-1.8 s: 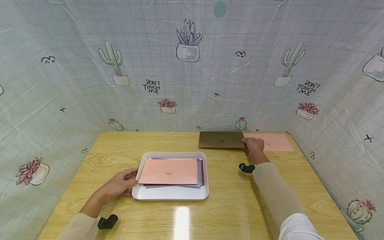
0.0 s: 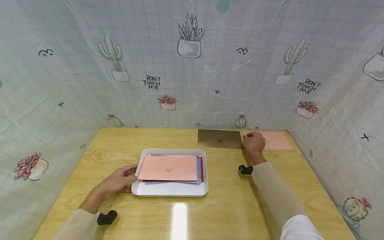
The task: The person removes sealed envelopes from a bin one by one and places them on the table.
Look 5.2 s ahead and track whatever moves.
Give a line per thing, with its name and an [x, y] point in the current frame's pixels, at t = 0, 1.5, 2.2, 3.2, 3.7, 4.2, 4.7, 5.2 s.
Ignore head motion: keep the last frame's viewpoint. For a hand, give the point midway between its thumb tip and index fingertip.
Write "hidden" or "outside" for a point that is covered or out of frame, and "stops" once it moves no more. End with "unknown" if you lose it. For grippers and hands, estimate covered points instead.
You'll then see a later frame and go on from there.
right hand: [244, 135] [206, 157] [195, 165] [195, 163] [195, 163] [197, 162] [189, 163] [193, 157]

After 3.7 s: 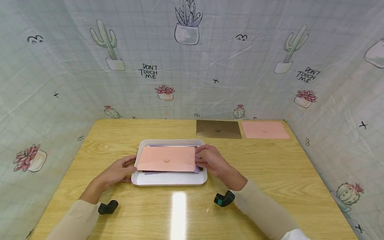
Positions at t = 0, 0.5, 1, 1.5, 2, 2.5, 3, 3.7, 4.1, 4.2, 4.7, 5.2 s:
pink envelope: [167, 159] [166, 159] [166, 156] [169, 152] [174, 147] [189, 140] [202, 136] [217, 134] [227, 133] [231, 133] [246, 133] [261, 134]
right hand: [194, 154] [196, 153] [188, 154] [191, 148] [199, 144] [215, 139] [228, 137] [243, 136] [254, 135] [257, 135] [270, 134] [284, 138]

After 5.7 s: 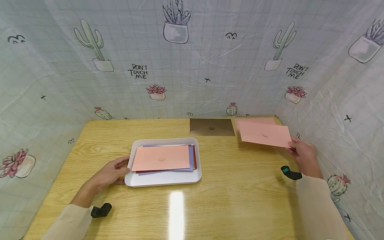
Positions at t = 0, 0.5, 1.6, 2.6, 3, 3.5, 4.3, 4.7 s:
pink envelope: [265, 135] [267, 140] [267, 144] [268, 147] [264, 147] stops
right hand: [286, 138] [289, 144] [288, 146] [294, 151] [293, 152] [293, 150] [259, 140] [241, 141]

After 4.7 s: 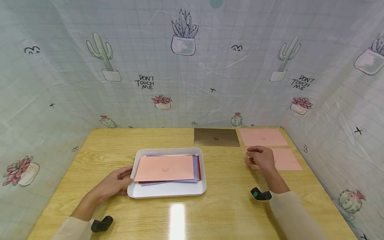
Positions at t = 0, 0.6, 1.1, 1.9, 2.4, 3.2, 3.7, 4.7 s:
right hand: [246, 151] [222, 154] [201, 158] [190, 162] [191, 158] [193, 156] stops

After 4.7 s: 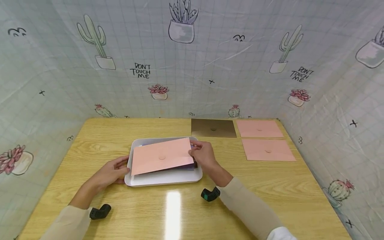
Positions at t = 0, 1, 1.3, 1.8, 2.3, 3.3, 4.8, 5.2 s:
pink envelope: [162, 156] [186, 146] [193, 146] [201, 145] [206, 144] [221, 145] [230, 148] [229, 150]
right hand: [188, 146] [212, 138] [219, 139] [226, 139] [231, 138] [247, 140] [255, 144] [254, 144]

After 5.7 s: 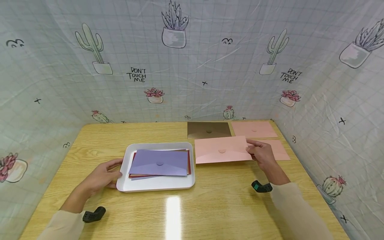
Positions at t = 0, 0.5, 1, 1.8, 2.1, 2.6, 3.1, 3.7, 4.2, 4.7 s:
pink envelope: [222, 150] [219, 150] [215, 150] [212, 151] stops
right hand: [246, 144] [243, 144] [239, 145] [236, 146] [235, 146] [234, 148] [235, 149] [215, 150] [188, 156] [181, 160]

